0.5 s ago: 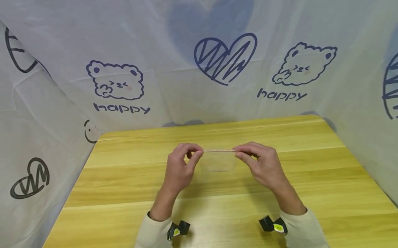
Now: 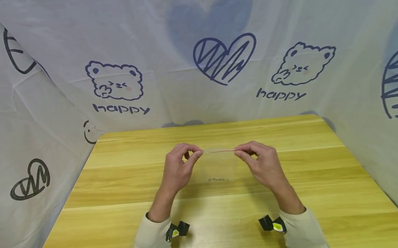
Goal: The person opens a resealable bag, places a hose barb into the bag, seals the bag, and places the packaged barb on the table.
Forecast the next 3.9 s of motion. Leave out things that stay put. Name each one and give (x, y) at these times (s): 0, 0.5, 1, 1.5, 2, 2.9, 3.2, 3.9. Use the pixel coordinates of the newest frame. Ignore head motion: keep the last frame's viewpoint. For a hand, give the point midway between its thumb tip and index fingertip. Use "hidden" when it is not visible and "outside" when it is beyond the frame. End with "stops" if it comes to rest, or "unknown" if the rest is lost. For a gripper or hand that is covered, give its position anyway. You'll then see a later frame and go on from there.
clear resealable bag containing a hose barb: (219, 165) (219, 167) (218, 165) (219, 167) (221, 168) (219, 170) (216, 168) (221, 177)
left hand: (200, 151) (203, 152) (205, 153) (208, 154) (211, 155) (213, 157) (201, 152) (202, 165)
right hand: (232, 151) (231, 152) (227, 154) (224, 155) (222, 156) (219, 158) (229, 155) (238, 162)

